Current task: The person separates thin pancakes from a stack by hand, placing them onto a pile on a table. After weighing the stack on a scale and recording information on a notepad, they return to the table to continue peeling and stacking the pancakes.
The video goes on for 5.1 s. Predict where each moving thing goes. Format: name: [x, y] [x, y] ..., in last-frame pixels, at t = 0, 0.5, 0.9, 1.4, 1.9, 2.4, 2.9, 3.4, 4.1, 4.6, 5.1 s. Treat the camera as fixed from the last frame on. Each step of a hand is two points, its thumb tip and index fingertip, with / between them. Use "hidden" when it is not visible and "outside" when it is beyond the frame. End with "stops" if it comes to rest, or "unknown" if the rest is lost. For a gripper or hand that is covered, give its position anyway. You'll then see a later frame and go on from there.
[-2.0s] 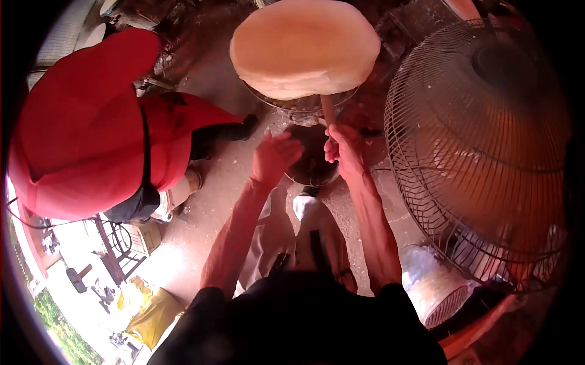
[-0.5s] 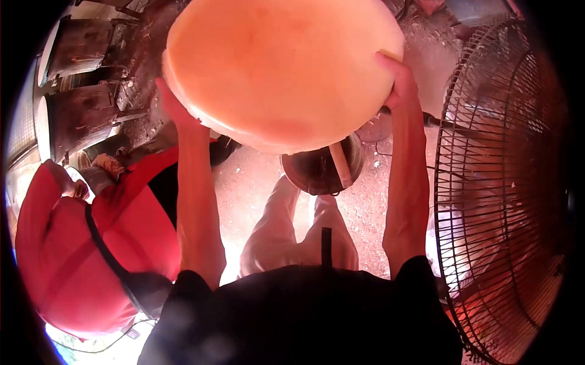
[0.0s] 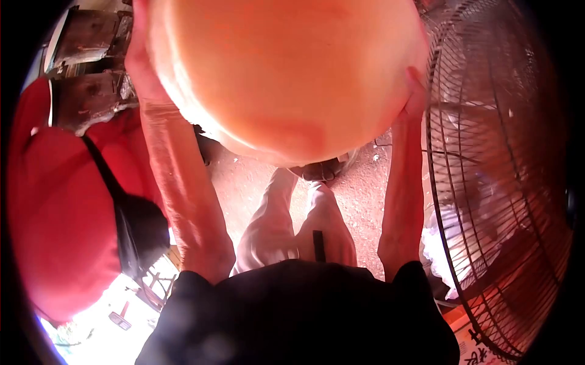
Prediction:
stack of thin pancakes: [288, 64] [329, 212] [253, 282] [194, 316] [160, 314] [139, 309] [143, 295] stops
left hand: [165, 43]/[214, 18] [228, 266]/[262, 239] [220, 311]/[229, 298] [202, 340]/[198, 330] [175, 338]/[170, 329] [150, 330]/[146, 323] [192, 319]/[194, 316] [178, 314]/[180, 312] [195, 317]/[196, 316] stops
right hand: [408, 76]/[396, 62] [418, 209]/[409, 185] [307, 280]/[304, 250] [177, 312]/[179, 301] [137, 311]/[141, 305] [120, 309]/[122, 305] [147, 281]/[152, 275] [165, 289]/[166, 285] [119, 271]/[119, 268] [109, 261]/[109, 263] [113, 266]/[113, 265]

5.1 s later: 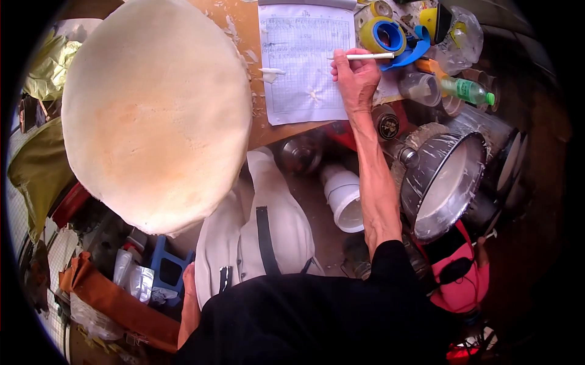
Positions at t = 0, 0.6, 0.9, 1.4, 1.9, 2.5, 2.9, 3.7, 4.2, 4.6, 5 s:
stack of thin pancakes: [157, 114] [157, 114] [157, 114] [157, 114] [157, 114] [157, 114] [145, 119] [178, 295] [202, 339] [213, 352] [222, 357]
white pen: [363, 57] [351, 76] [351, 77] [354, 76] [365, 63] hidden hidden hidden hidden hidden hidden
left hand: [192, 262]/[200, 264] [199, 259]/[206, 260] [199, 260]/[206, 261] [198, 264]/[206, 262] [195, 258]/[201, 257] [92, 209]/[115, 183] [91, 204]/[100, 175] [202, 330]/[196, 318] [227, 355]/[223, 349] [233, 363]/[231, 358] [238, 364]/[236, 361]
right hand: [336, 53]/[341, 57] [329, 59]/[335, 58] [328, 60]/[334, 60] [329, 59]/[337, 58] [346, 51]/[347, 51] [239, 35]/[258, 32] [195, 94]/[216, 65] [164, 312]/[157, 296] [186, 350]/[182, 345] [198, 361]/[197, 357] outside/[209, 363]

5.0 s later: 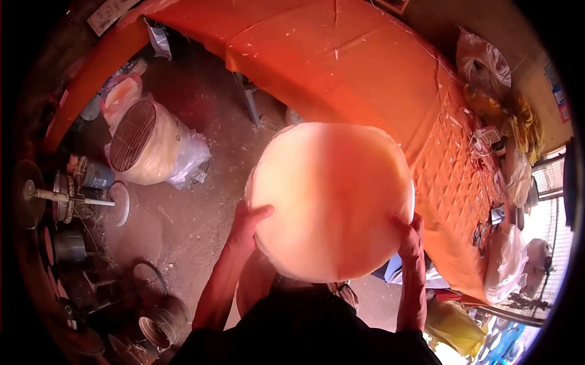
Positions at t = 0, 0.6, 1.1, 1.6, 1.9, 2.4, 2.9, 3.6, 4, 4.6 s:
stack of thin pancakes: [330, 201] [303, 67] [286, 31] [283, 21] [284, 23] [286, 40] [285, 22] [286, 51] [287, 39] [286, 28]
thin round pancake: hidden hidden hidden hidden [256, 7] [368, 34] outside stops
thin round pancake: hidden hidden hidden hidden hidden hidden [263, 6] [339, 10] [372, 23] [372, 23]
left hand: [270, 208]/[273, 190] [257, 42]/[262, 43] [249, 13]/[254, 18] [252, 4]/[261, 10] [250, 8]/[259, 11] [243, 14]/[253, 20] [256, 3]/[264, 9] [246, 26]/[252, 32] [245, 12]/[254, 18] [254, 7]/[261, 14]
right hand: [392, 216]/[388, 212] [349, 63]/[347, 67] [322, 21]/[325, 27] [252, 16]/[264, 12] [266, 15]/[270, 14] [411, 38]/[429, 46] [259, 11]/[267, 11] outside/[380, 3] [342, 16]/[354, 23] [271, 12]/[273, 12]

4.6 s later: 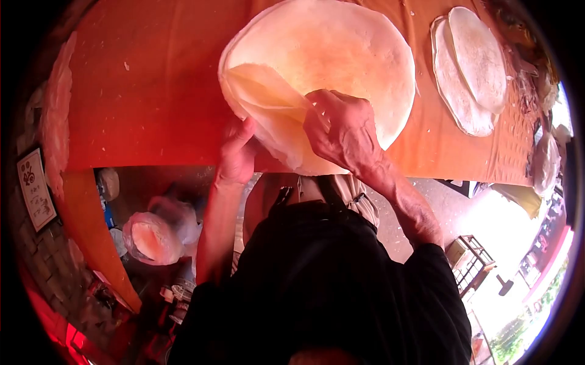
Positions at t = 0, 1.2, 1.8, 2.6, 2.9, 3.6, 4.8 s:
stack of thin pancakes: [318, 80] [331, 77] [302, 101] [306, 85] [286, 86] [295, 85] [266, 91]
thin round pancake: [283, 102] [473, 44] [473, 44] [473, 44] [473, 44] [473, 44] hidden
thin round pancake: hidden hidden [380, 47] [458, 112] stops
thin round pancake: hidden hidden hidden hidden [252, 114] [252, 117] [438, 85]
left hand: [253, 118]/[263, 100] [259, 118]/[270, 107] [245, 131]/[249, 117] [236, 125]/[241, 99] [233, 119]/[245, 102] [231, 114]/[245, 99] [181, 135]/[193, 112]
right hand: [317, 115]/[316, 105] [306, 129]/[307, 102] [435, 51]/[417, 53] [282, 147]/[294, 102] [270, 124]/[272, 107] [270, 120]/[272, 115] [208, 160]/[213, 133]

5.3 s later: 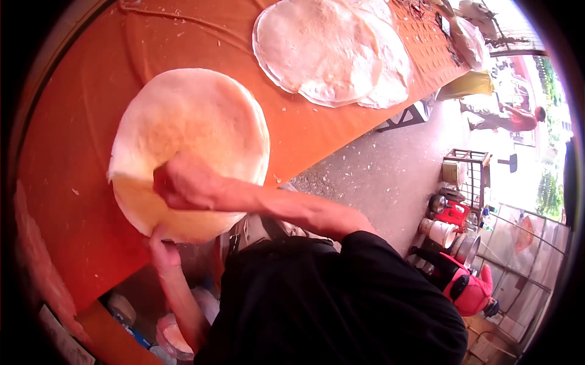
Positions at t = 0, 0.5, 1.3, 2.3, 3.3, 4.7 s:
stack of thin pancakes: [190, 146] [192, 156] [179, 160] [192, 153] [190, 180] [170, 162]
thin round pancake: [178, 187] [350, 69] [345, 72] stops
thin round pancake: hidden hidden [181, 194] [267, 13] outside outside
thin round pancake: hidden hidden hidden hidden [189, 96] [380, 26]
left hand: [157, 225]/[153, 211] [157, 229]/[154, 213] [157, 216]/[156, 199] [171, 231]/[160, 216] [169, 227]/[167, 215] [159, 212]/[160, 198]
right hand: [169, 188]/[169, 190] [402, 87]/[401, 90] [185, 200]/[183, 194] outside [216, 61]/[225, 63] [175, 210]/[179, 202]

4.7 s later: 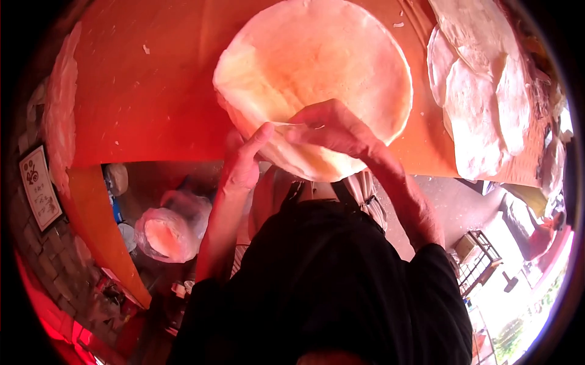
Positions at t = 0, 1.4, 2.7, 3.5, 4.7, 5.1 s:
thin round pancake: [288, 130] [519, 43] hidden hidden hidden hidden
thin round pancake: hidden hidden [272, 116] outside hidden hidden
thin round pancake: hidden hidden hidden hidden [286, 111] [280, 124]
left hand: [269, 126]/[269, 109] [247, 146]/[248, 126] [252, 131]/[258, 117] [247, 135]/[250, 117] [266, 122]/[266, 106] [263, 121]/[264, 105]

